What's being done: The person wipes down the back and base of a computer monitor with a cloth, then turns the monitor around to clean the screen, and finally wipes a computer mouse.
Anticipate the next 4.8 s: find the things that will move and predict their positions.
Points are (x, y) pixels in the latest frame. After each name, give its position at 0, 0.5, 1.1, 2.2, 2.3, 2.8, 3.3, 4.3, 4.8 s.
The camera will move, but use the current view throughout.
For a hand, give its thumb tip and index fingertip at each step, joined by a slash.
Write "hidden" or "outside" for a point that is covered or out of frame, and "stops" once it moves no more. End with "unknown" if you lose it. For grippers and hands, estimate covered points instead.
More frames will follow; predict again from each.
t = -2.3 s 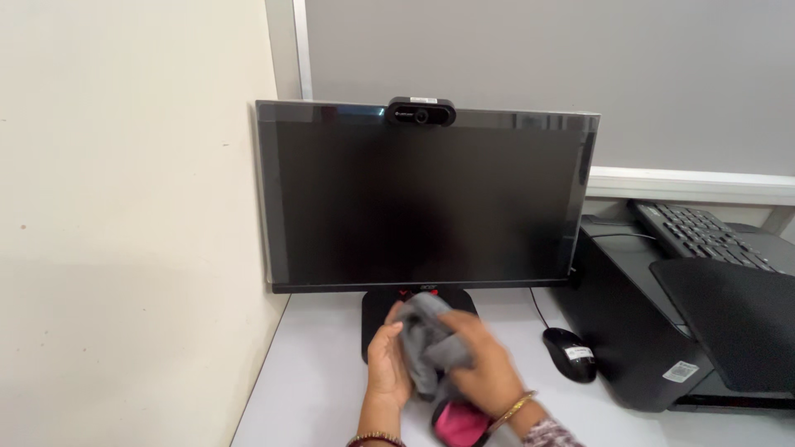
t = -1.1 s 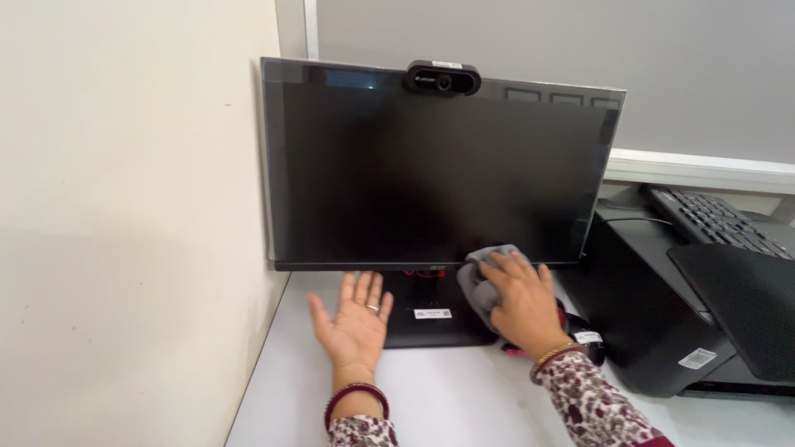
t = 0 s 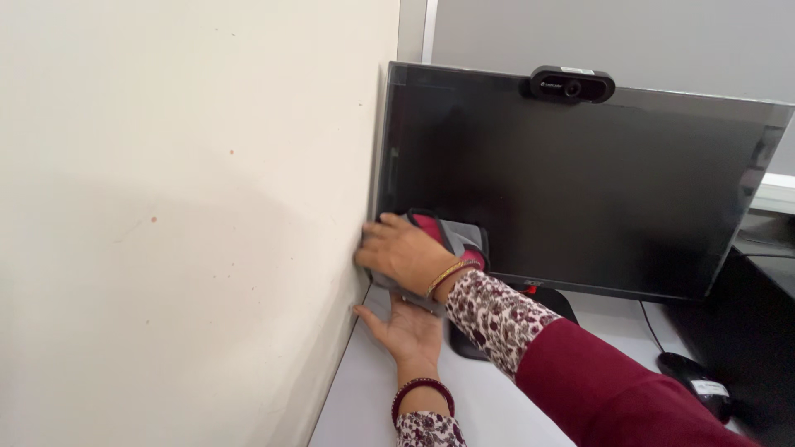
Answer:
grey and pink cleaning cloth: (432, 251) (432, 180) (441, 165) (525, 243) (526, 245) (581, 153) (536, 152) (675, 191) (641, 285)
black clip-on webcam: (571, 86) (571, 86) (571, 86) (571, 86) (571, 86) (571, 86) (515, 72) (483, 87) (483, 87)
left hand: (349, 309)/(399, 267) (359, 303)/(409, 260) (367, 303)/(415, 262) (423, 255)/(432, 251) (425, 251)/(433, 244) (429, 249)/(437, 243) (429, 250)/(441, 247) stops
right hand: (375, 264)/(360, 257) (425, 176)/(400, 140) (448, 151)/(415, 113) (521, 245)/(520, 193) (521, 248)/(516, 195) (574, 137)/(594, 110) (524, 145)/(527, 109) (694, 179)/(726, 156) (649, 279)/(687, 261)

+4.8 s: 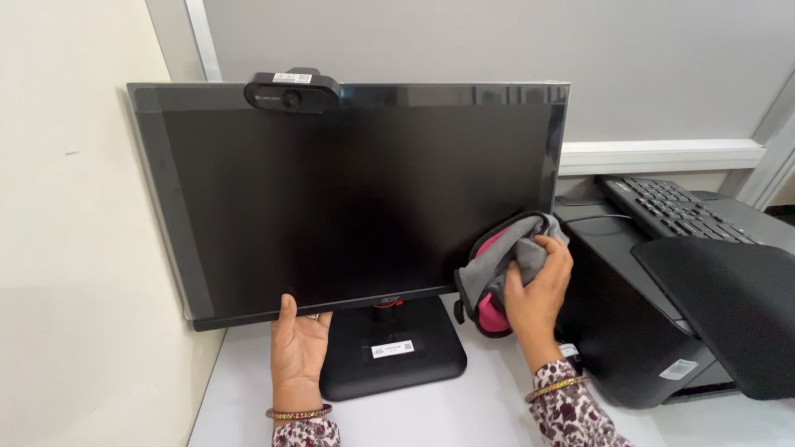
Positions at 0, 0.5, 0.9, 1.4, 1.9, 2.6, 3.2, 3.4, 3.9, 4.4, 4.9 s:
grey and pink cleaning cloth: (507, 271) (431, 310) (359, 321) (497, 308) (481, 285) (251, 254) (422, 200) (460, 265) (433, 359) (336, 353) (363, 366)
left hand: (287, 294)/(299, 283) (288, 295)/(298, 290) (285, 296)/(305, 290) (290, 296)/(298, 275) (294, 298)/(301, 276) (217, 315)/(245, 279) (191, 328)/(264, 272) (191, 332)/(270, 271) (266, 332)/(282, 318) (291, 352)/(282, 333) (316, 361)/(301, 340)
right hand: (513, 262)/(540, 238) (427, 324)/(427, 290) (347, 346)/(331, 318) (502, 298)/(505, 273) (486, 281)/(492, 247) (191, 280)/(142, 250) (418, 192)/(429, 149) (458, 254)/(475, 216) (415, 400)/(417, 335) (315, 371)/(306, 323) (358, 394)/(348, 348)

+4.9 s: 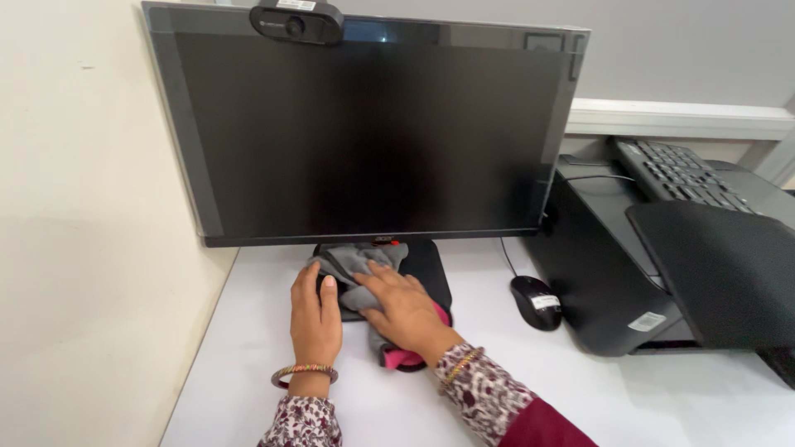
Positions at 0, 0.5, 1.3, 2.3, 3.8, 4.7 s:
grey and pink cleaning cloth: (373, 292) (448, 287) (474, 286) (404, 423) (359, 371) (426, 423)
left hand: (331, 280)/(317, 262) (385, 317)/(339, 265) (382, 314)/(339, 265) (253, 364)/(226, 330) (401, 379)/(355, 334) outside/(435, 383)
right hand: (367, 313)/(360, 273) (436, 270)/(445, 247) (447, 263)/(442, 244) (477, 327)/(464, 300) (512, 324)/(510, 303) (500, 328)/(492, 313)

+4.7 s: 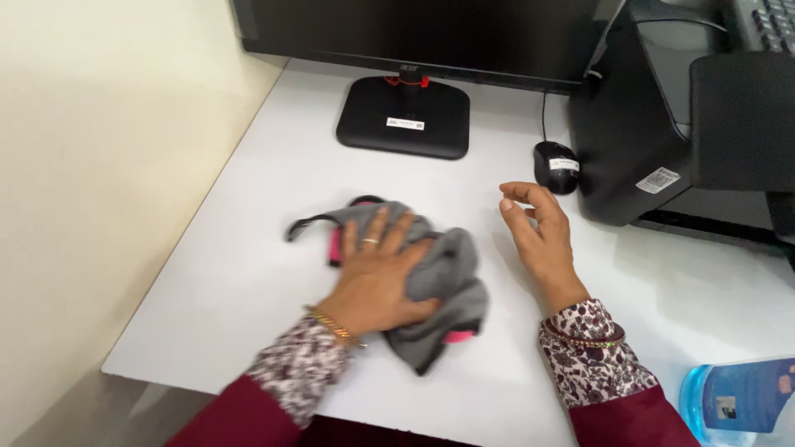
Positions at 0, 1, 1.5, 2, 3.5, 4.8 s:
grey and pink cleaning cloth: (416, 276) (458, 283) (476, 313) (470, 306) (486, 241) (490, 281)
black wired computer mouse: (556, 166) (556, 166) (561, 179) (511, 177) (446, 175) (455, 170)
left hand: (431, 309)/(430, 239) (479, 313)/(471, 207) (558, 210)/(555, 151) (508, 206)/(518, 171) (455, 209)/(414, 127) (476, 189)/(420, 130)
right hand: (505, 202)/(504, 189) (481, 226)/(488, 192) (462, 284)/(476, 230) (463, 273)/(471, 233) (489, 175)/(496, 159) (506, 202)/(494, 168)

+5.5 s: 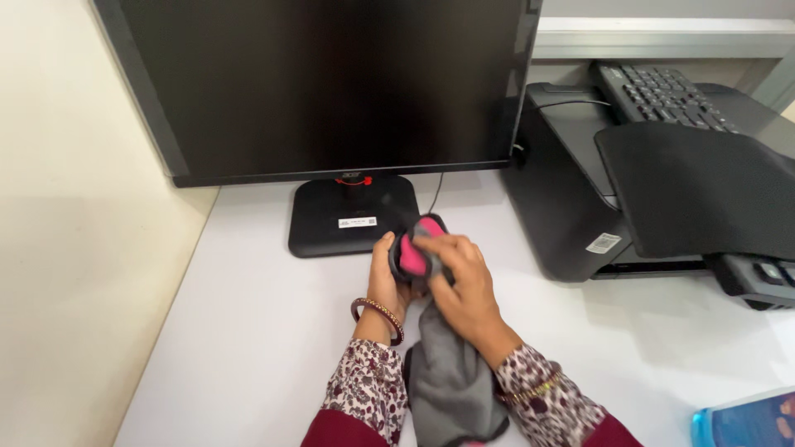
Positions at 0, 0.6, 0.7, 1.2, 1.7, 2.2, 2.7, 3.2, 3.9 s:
grey and pink cleaning cloth: (447, 348) (442, 347) (444, 364) (441, 324) (422, 235) (436, 215) (448, 273) (475, 305) (431, 231)
black wired computer mouse: (405, 258) (410, 252) (392, 242) (318, 226) (326, 234) (331, 235) (333, 232) stops
left hand: (386, 234)/(415, 238) (389, 231)/(418, 246) (373, 229)/(385, 223) (336, 234)/(289, 214) (345, 247)/(297, 211) (344, 247)/(304, 207) (350, 243)/(304, 206) (352, 240)/(293, 209) (361, 238)/(295, 205)
right hand: (440, 275)/(421, 241) (437, 263)/(436, 232) (431, 288)/(430, 252) (427, 309)/(435, 263) (409, 203)/(415, 180) (425, 171)/(450, 166) (426, 239)/(466, 255) (475, 275)/(491, 246) (427, 199)/(420, 186)

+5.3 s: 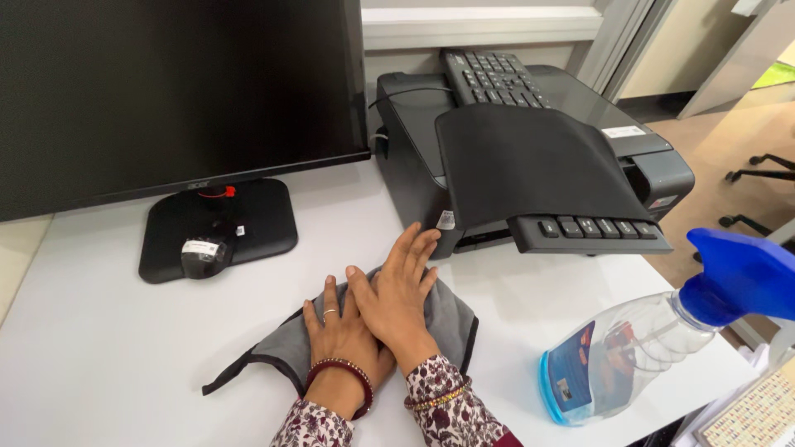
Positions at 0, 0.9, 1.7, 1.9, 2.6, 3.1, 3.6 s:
grey and pink cleaning cloth: (360, 333) (335, 330) (329, 236) (322, 216) (353, 234) (378, 342) outside
left hand: (404, 340)/(376, 276) (382, 335)/(358, 275) (389, 244)/(365, 203) (373, 212)/(346, 178) (402, 254)/(399, 219) (456, 411)/(446, 328) outside
right hand: (349, 269)/(420, 227) (367, 250)/(430, 215) (396, 348)/(392, 338) (409, 335)/(406, 322) (425, 294)/(442, 250) (406, 309)/(419, 277) outside/(366, 422)

